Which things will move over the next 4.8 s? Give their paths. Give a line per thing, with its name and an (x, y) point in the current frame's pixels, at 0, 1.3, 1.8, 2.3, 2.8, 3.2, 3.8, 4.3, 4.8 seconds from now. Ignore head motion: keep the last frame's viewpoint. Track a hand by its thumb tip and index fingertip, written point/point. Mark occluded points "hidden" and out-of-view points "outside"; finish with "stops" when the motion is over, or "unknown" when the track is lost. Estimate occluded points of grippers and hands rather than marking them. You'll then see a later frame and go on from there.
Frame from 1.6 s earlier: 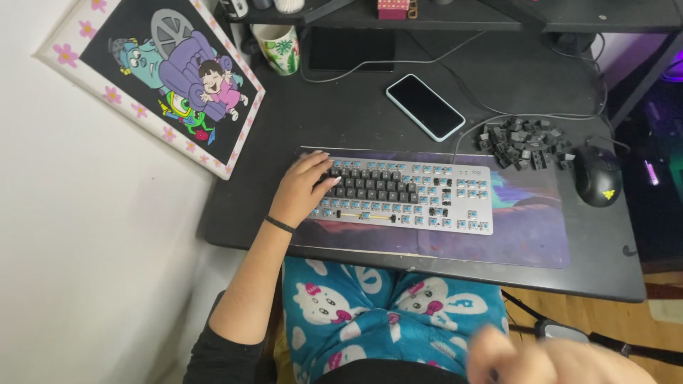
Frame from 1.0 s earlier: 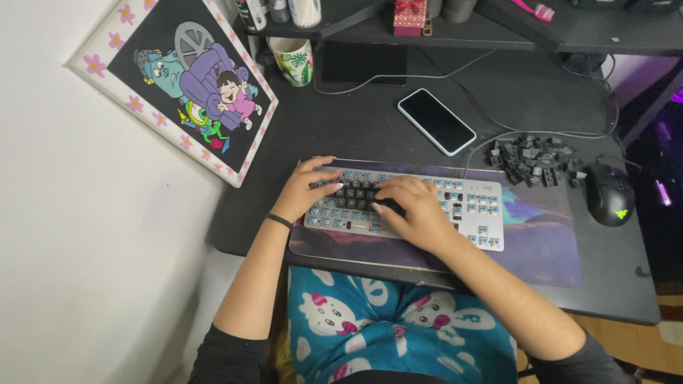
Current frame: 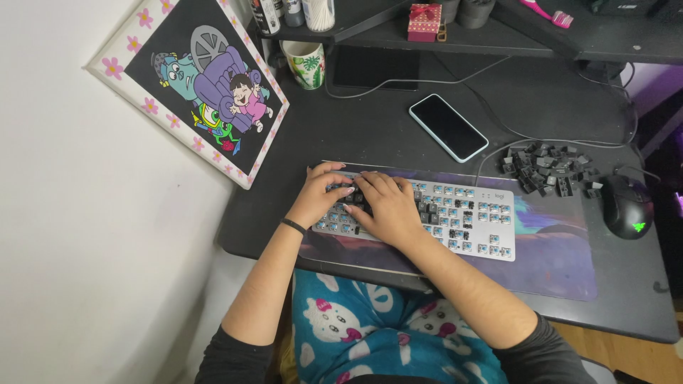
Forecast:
black keycap: hidden (353, 186) (354, 185) (398, 176) (515, 153) (530, 157) (527, 160) (525, 160) (526, 155)
left hand: (352, 190)/(351, 181) (351, 192)/(345, 184) (369, 195)/(358, 189) (366, 185)/(366, 173) (365, 189)/(365, 179) (366, 191)/(362, 180) stops
right hand: (348, 209)/(357, 179) (348, 210)/(356, 178) (356, 200)/(357, 184) (391, 179)/(402, 170) (514, 159)/(529, 149) (523, 162)/(537, 154) (519, 163)/(531, 156) (515, 162)/(528, 154) (521, 159)/(534, 150)

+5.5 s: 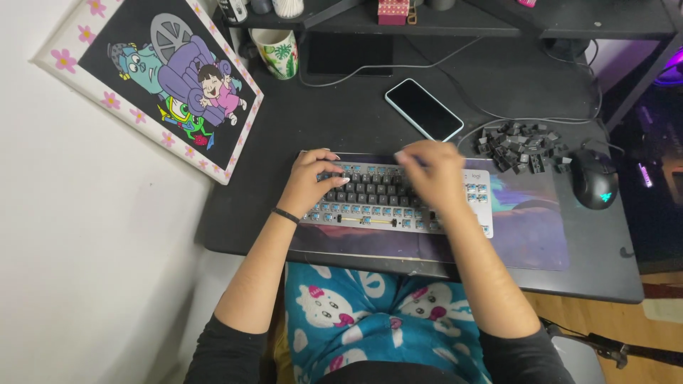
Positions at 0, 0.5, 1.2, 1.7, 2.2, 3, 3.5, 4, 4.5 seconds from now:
left hand: (345, 183)/(341, 173) (345, 188)/(339, 170) (344, 185)/(338, 170) (343, 182)/(338, 171) (344, 178)/(337, 170) (341, 181)/(336, 169) (341, 181)/(334, 172) (341, 172)/(335, 168) (360, 179)/(351, 175)
right hand: (398, 156)/(402, 153) (348, 186)/(346, 174) stops

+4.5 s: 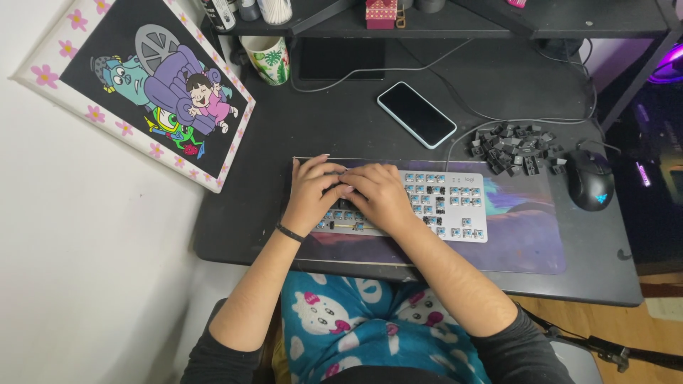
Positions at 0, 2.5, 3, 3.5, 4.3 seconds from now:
right hand: (342, 192)/(342, 180) (588, 319)/(573, 326) unknown

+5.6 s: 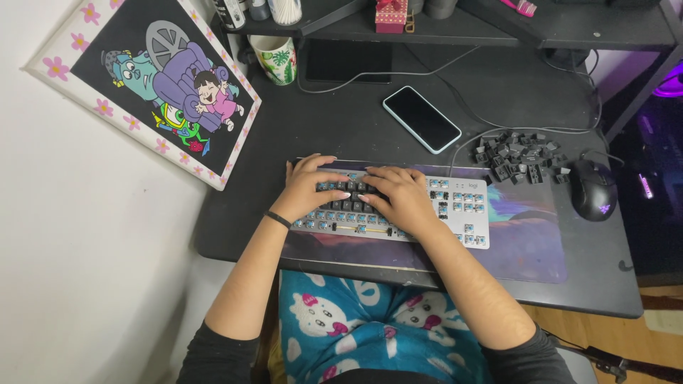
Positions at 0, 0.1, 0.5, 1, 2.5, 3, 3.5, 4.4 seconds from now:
black keycap: (351, 186) (351, 186) (351, 186) (351, 186) (351, 186) (351, 179) (361, 176) (509, 142)
left hand: (348, 194)/(346, 179) (348, 194)/(346, 180) (350, 193)/(348, 179) (349, 193)/(347, 175) (347, 188)/(345, 182) (349, 183)/(347, 177) (361, 184)/(358, 172) (350, 174)/(346, 173)
right hand: (362, 197)/(363, 179) (362, 197)/(363, 179) (363, 197)/(362, 180) (363, 197)/(363, 180) (362, 196)/(363, 181) (362, 196)/(363, 181) (359, 198)/(363, 171) (499, 142)/(512, 136)

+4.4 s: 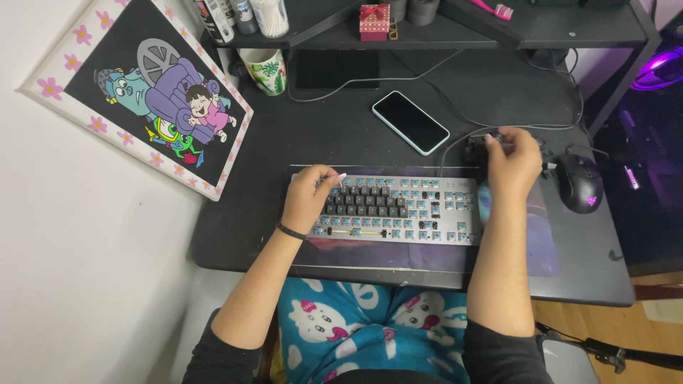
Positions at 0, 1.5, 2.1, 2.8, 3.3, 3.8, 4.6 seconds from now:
left hand: (343, 177)/(339, 177) (354, 199)/(351, 185) (354, 194)/(349, 186) (355, 194)/(350, 186) (354, 198)/(351, 185) (353, 193)/(350, 186) (366, 185)/(362, 183)
right hand: (487, 140)/(499, 133) (361, 192)/(365, 176) (361, 191)/(363, 179) (361, 191)/(363, 178) (361, 191)/(363, 178) (361, 191)/(363, 178) (355, 197)/(357, 174)

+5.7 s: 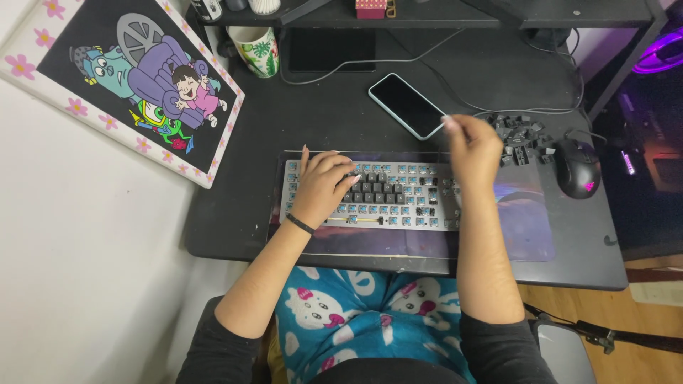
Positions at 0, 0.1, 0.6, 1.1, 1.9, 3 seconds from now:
black keycap: (448, 122) (471, 118) (494, 126) (491, 127) hidden hidden
right hand: (444, 121)/(451, 120) (466, 117)/(472, 119) (491, 124)/(497, 128) (490, 126)/(494, 127) (380, 160)/(384, 157) (360, 176)/(360, 167)

